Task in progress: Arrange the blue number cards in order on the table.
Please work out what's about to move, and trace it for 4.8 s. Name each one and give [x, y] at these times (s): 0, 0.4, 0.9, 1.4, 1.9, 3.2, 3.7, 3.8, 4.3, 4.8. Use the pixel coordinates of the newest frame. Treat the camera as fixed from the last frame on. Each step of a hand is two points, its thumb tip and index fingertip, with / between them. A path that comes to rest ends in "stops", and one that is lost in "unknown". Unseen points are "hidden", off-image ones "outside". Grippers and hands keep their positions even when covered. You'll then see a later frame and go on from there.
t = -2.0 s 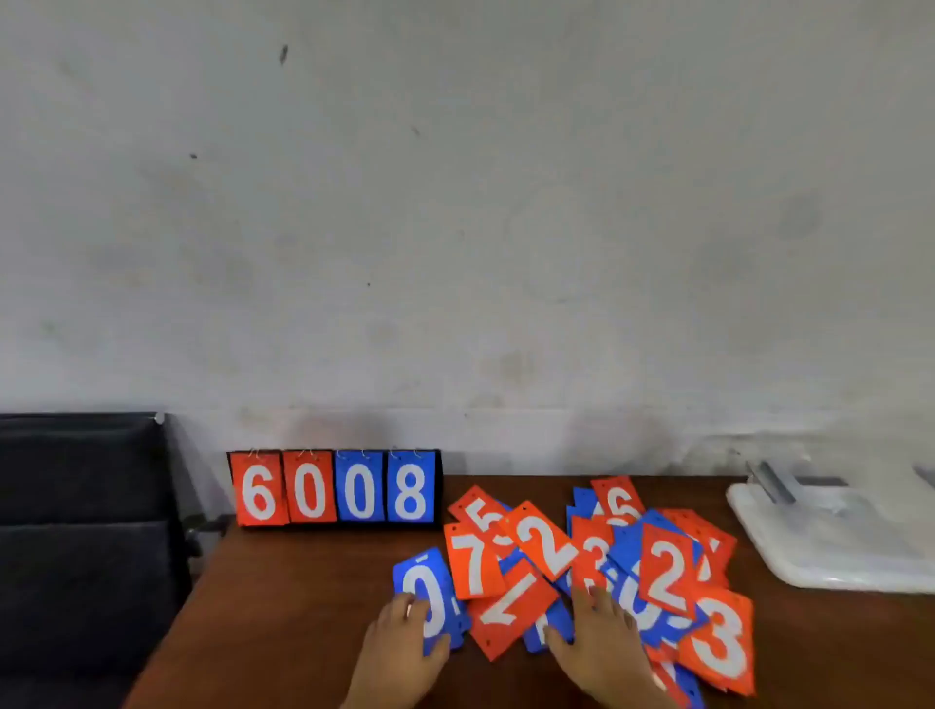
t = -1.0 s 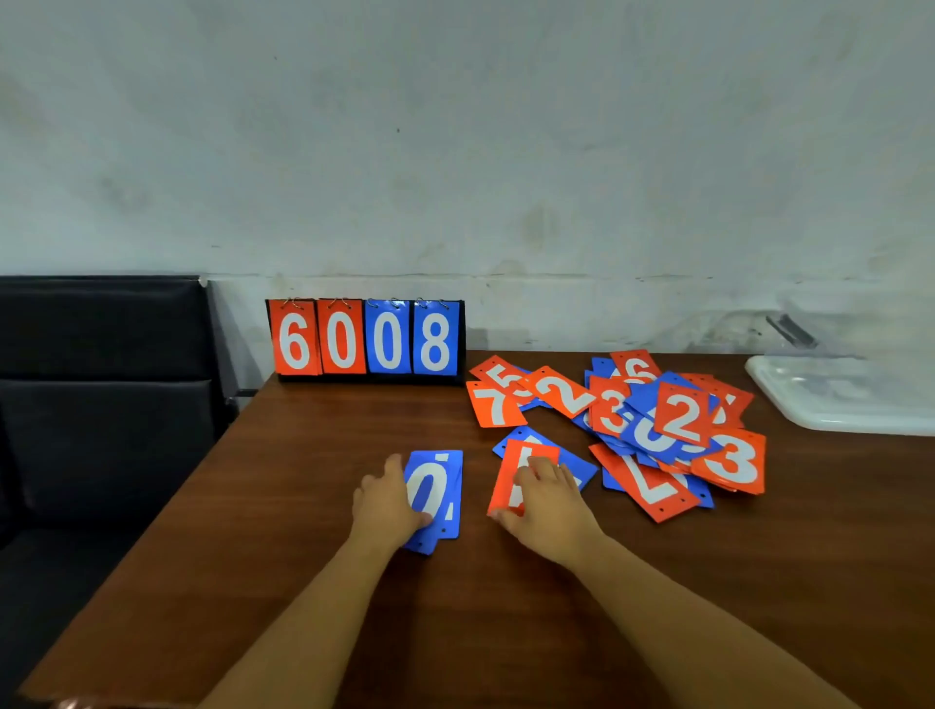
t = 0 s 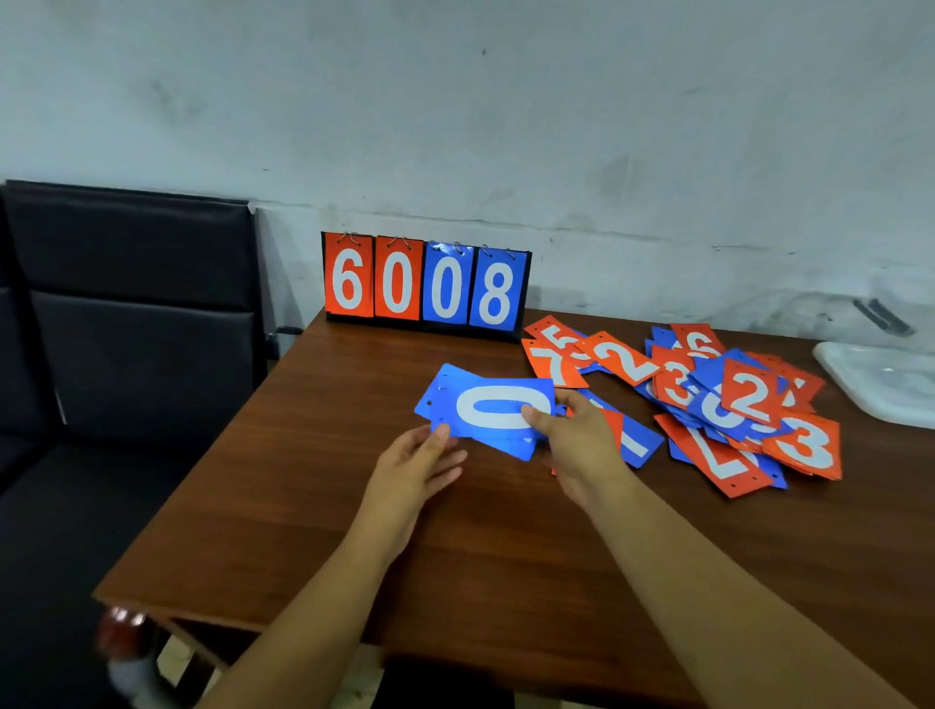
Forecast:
blue 0 card: [494, 406] [477, 448] [481, 455] [477, 441] [330, 444] [329, 477] stops
blue 7 card: [497, 437] [435, 486] [376, 466] [399, 478] [389, 480] [676, 539] [753, 529] stops
red 1 card: [609, 431] [609, 431] [609, 431] [609, 431] [609, 431] [602, 462] [618, 434] [633, 435] [629, 459] [555, 456]
blue 7 card: [628, 434] [628, 434] [628, 434] [628, 434] [628, 434] [628, 434] [628, 434] [628, 434] [628, 434] [595, 413]
left hand: [446, 425]/[443, 425] [439, 452]/[431, 432] [365, 443]/[368, 437] [395, 417]/[386, 423] [307, 442]/[294, 414] [606, 491]/[599, 458] [613, 461]/[601, 440] [607, 451]/[603, 439] [551, 437]/[545, 413] [519, 439]/[509, 423]
right hand: [520, 404]/[533, 394] [480, 453]/[498, 431] [517, 454]/[517, 454] [497, 459]/[515, 448] [374, 542]/[383, 480] [703, 523]/[714, 522] [763, 499]/[784, 496] [741, 474]/[753, 468] [621, 460]/[632, 446] [620, 428]/[631, 430]

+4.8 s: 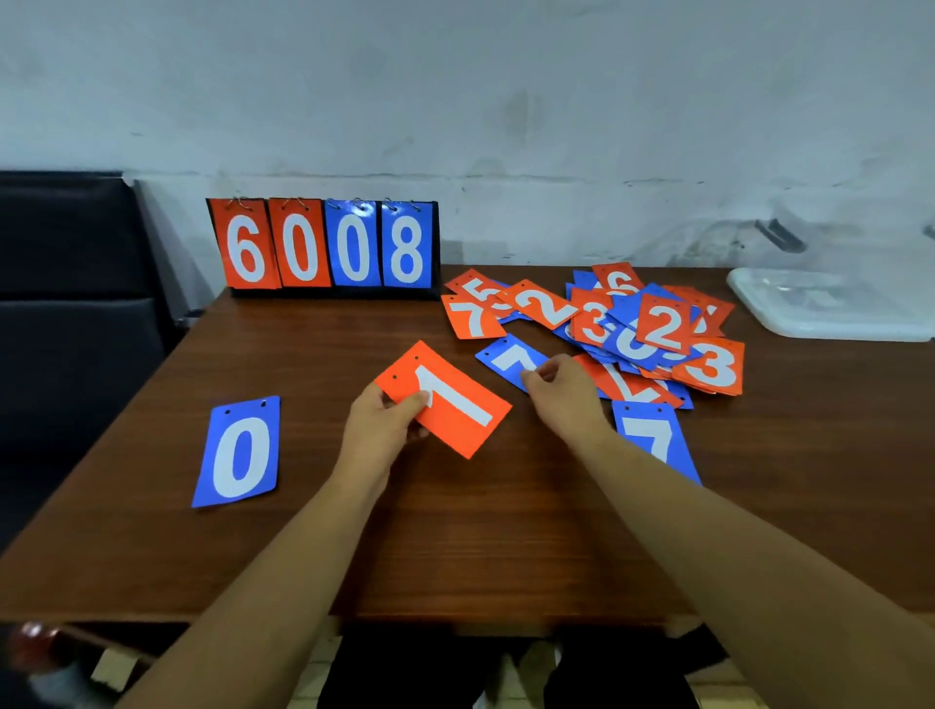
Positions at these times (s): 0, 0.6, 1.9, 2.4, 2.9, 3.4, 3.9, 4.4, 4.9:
blue 0 card: [240, 453] [240, 453] [246, 438] [267, 389] stops
red 1 card: [443, 399] [423, 412] [211, 512] [211, 512] [191, 526] [211, 525] stops
blue 7 card: [516, 361] [498, 382] [328, 589] [288, 549] [359, 485] [449, 473] [669, 471] [660, 471] [660, 471]
left hand: [424, 391]/[416, 376] [414, 390]/[410, 382] [212, 471]/[227, 441] [229, 408]/[237, 388] [195, 521]/[214, 476] [419, 466]/[414, 445] [626, 476]/[614, 430] [603, 431]/[598, 409] [593, 331]/[580, 322]
right hand: [524, 369]/[538, 370] [492, 397]/[515, 372] [323, 537]/[329, 539] [290, 499]/[291, 508] [377, 449]/[379, 458] [479, 439]/[484, 436] [703, 450]/[705, 450] [670, 413]/[683, 409] [634, 336]/[646, 322]

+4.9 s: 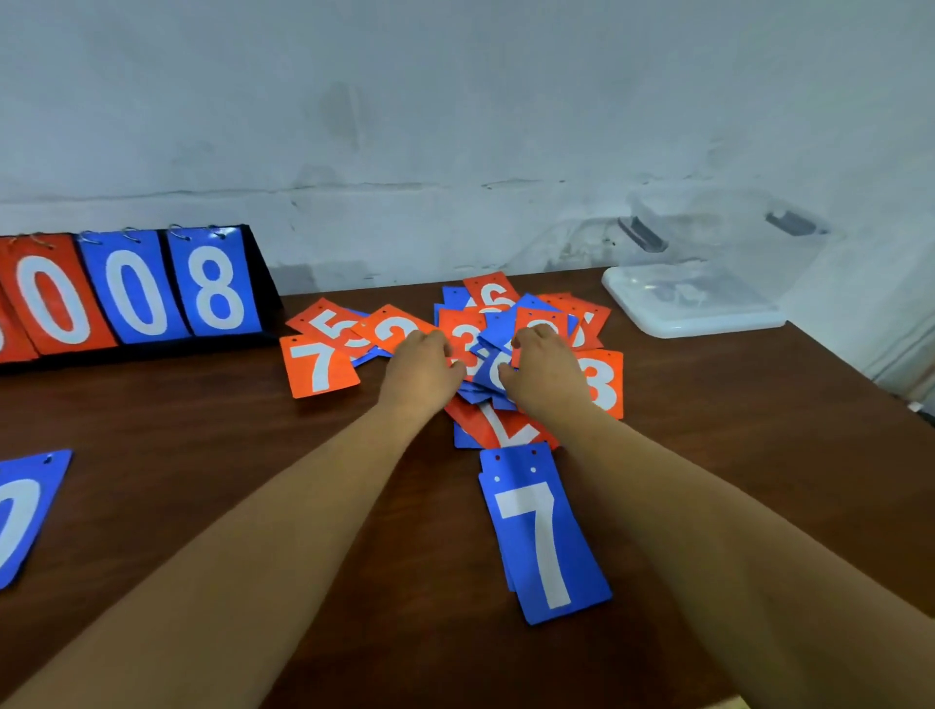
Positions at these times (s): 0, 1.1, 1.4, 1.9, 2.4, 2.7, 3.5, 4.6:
red 2 card: [539, 327] [385, 442] [317, 543] [273, 600] [162, 628] [95, 674] [111, 686] outside
red 3 card: [462, 336] [332, 421] [297, 454] [244, 501] outside outside [231, 660] [237, 679]
red 2 card: [392, 327] [392, 327] [392, 327] [392, 327] [392, 327] [392, 327] [392, 327] [370, 341]
left hand: [461, 360]/[447, 350] [340, 458]/[350, 436] [306, 553]/[302, 514] [222, 624]/[210, 583] outside outside outside/[91, 663] [285, 379]/[254, 369]
right hand: [506, 360]/[519, 342] [376, 514]/[355, 489] [311, 593]/[320, 545] [281, 589]/[282, 576] [184, 626]/[186, 641] [101, 683]/[148, 636] [260, 629]/[274, 602] [375, 361]/[390, 334]

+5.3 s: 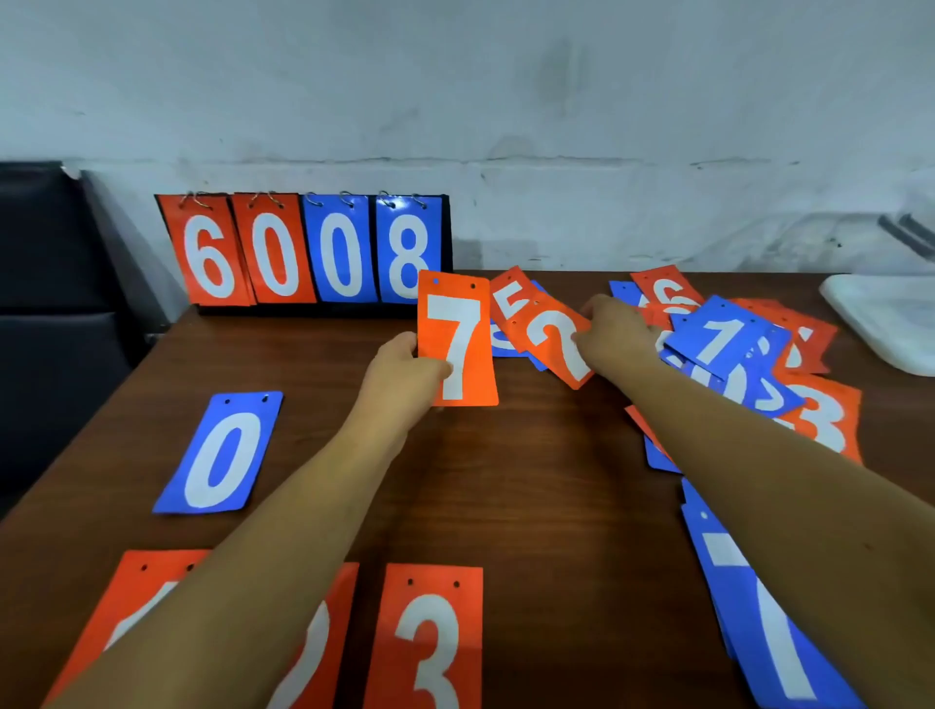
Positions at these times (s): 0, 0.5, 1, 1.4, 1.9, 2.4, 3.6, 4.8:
red 7 card: [456, 341] [397, 391] [461, 535] [558, 614] [507, 649] [615, 674] outside outside
red 2 card: [555, 339] [567, 364] [526, 566] [462, 572] [323, 590] [295, 587] stops
blue 1 card: [719, 338] [719, 338] [719, 338] [719, 338] [719, 338] [719, 338] [719, 338] [737, 300]
red 3 card: [821, 418] [821, 418] [821, 418] [821, 418] [821, 418] [821, 418] [821, 418] [903, 380]
left hand: [445, 353]/[430, 330] [388, 416]/[373, 381] [497, 676]/[472, 599] [417, 677]/[414, 626] [251, 657]/[238, 620] [506, 687]/[515, 644] [706, 500]/[714, 474] [676, 329]/[679, 328]
right hand: [582, 331]/[590, 313] [610, 367]/[608, 378] [581, 606]/[587, 609] [533, 661]/[542, 650] [527, 640]/[551, 631] [648, 671]/[661, 626] [901, 582]/[926, 555] outside

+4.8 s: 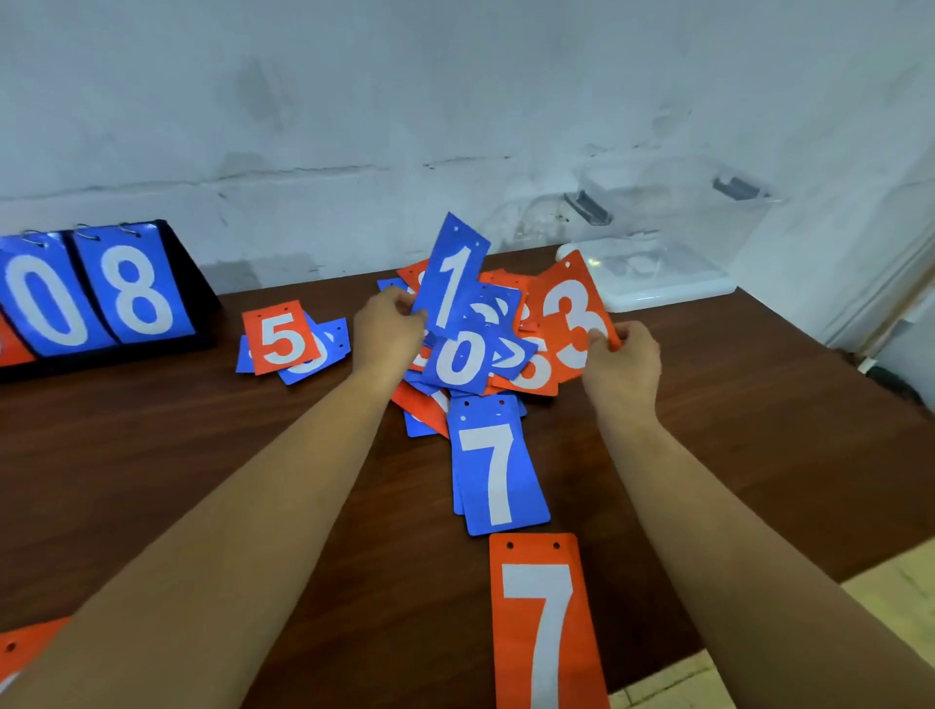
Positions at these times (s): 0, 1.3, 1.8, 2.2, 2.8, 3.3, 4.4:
blue 1 card: [451, 276] outside outside [58, 660] [29, 539] [17, 547] [17, 547]
red 3 card: [571, 317] [250, 597] outside stops
red 5 card: [279, 338] [279, 338] [279, 338] [279, 338] [279, 338] [252, 337] [272, 309]
blue 9 card: [317, 352] [317, 352] [317, 352] [317, 352] [317, 352] [317, 352] [264, 377]
blue 9 card: [245, 355] [245, 355] [245, 355] [245, 355] [245, 355] [245, 355] [210, 325]
left hand: [416, 311]/[416, 309] outside outside outside/[21, 703] outside [66, 421]/[74, 406] [218, 325]/[219, 324]
right hand: [599, 327]/[605, 327] [292, 602]/[295, 604] outside/[220, 708] [85, 626]/[96, 640] [54, 515]/[93, 499] [228, 372]/[253, 364] [286, 312]/[286, 319]

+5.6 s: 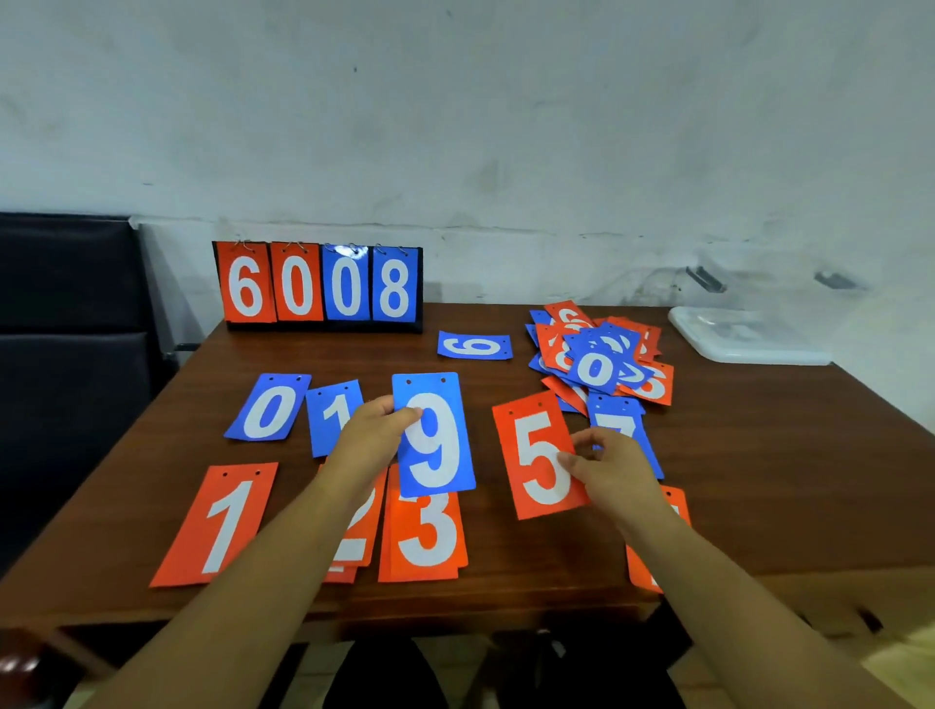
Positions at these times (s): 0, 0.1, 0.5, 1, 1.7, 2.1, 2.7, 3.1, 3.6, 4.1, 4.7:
red 5 card: [539, 455] [552, 481] [583, 527] [580, 545] stops
blue 9 card: [432, 434] [442, 440] [491, 454] [533, 463] [685, 433] [727, 452] [728, 439] stops
blue 0 card: [595, 368] [595, 368] [595, 368] [595, 368] [595, 368] [595, 368] [603, 370] [589, 359] [565, 333] [512, 355] [455, 404]
blue 6 card: [631, 373] [631, 373] [631, 373] [631, 373] [631, 373] [631, 373] [641, 373] [636, 360] [649, 309] [549, 361] [497, 411]
left hand: [425, 403]/[415, 408] [434, 411]/[424, 414] [488, 425]/[477, 425] [523, 441]/[522, 436] [597, 439]/[599, 429] [635, 457]/[636, 440] [608, 369]/[572, 346] [577, 346]/[568, 340] [546, 332]/[543, 331] [525, 369]/[524, 355] [484, 399]/[469, 394]
right hand: [556, 446]/[563, 440] [571, 472]/[580, 464] [603, 525]/[621, 526] [550, 485]/[558, 485] [705, 425]/[714, 426] [754, 448]/[764, 451] [641, 378]/[656, 364] [656, 371]/[662, 360] [676, 331]/[681, 331] [569, 387]/[576, 392] [508, 421]/[518, 421]

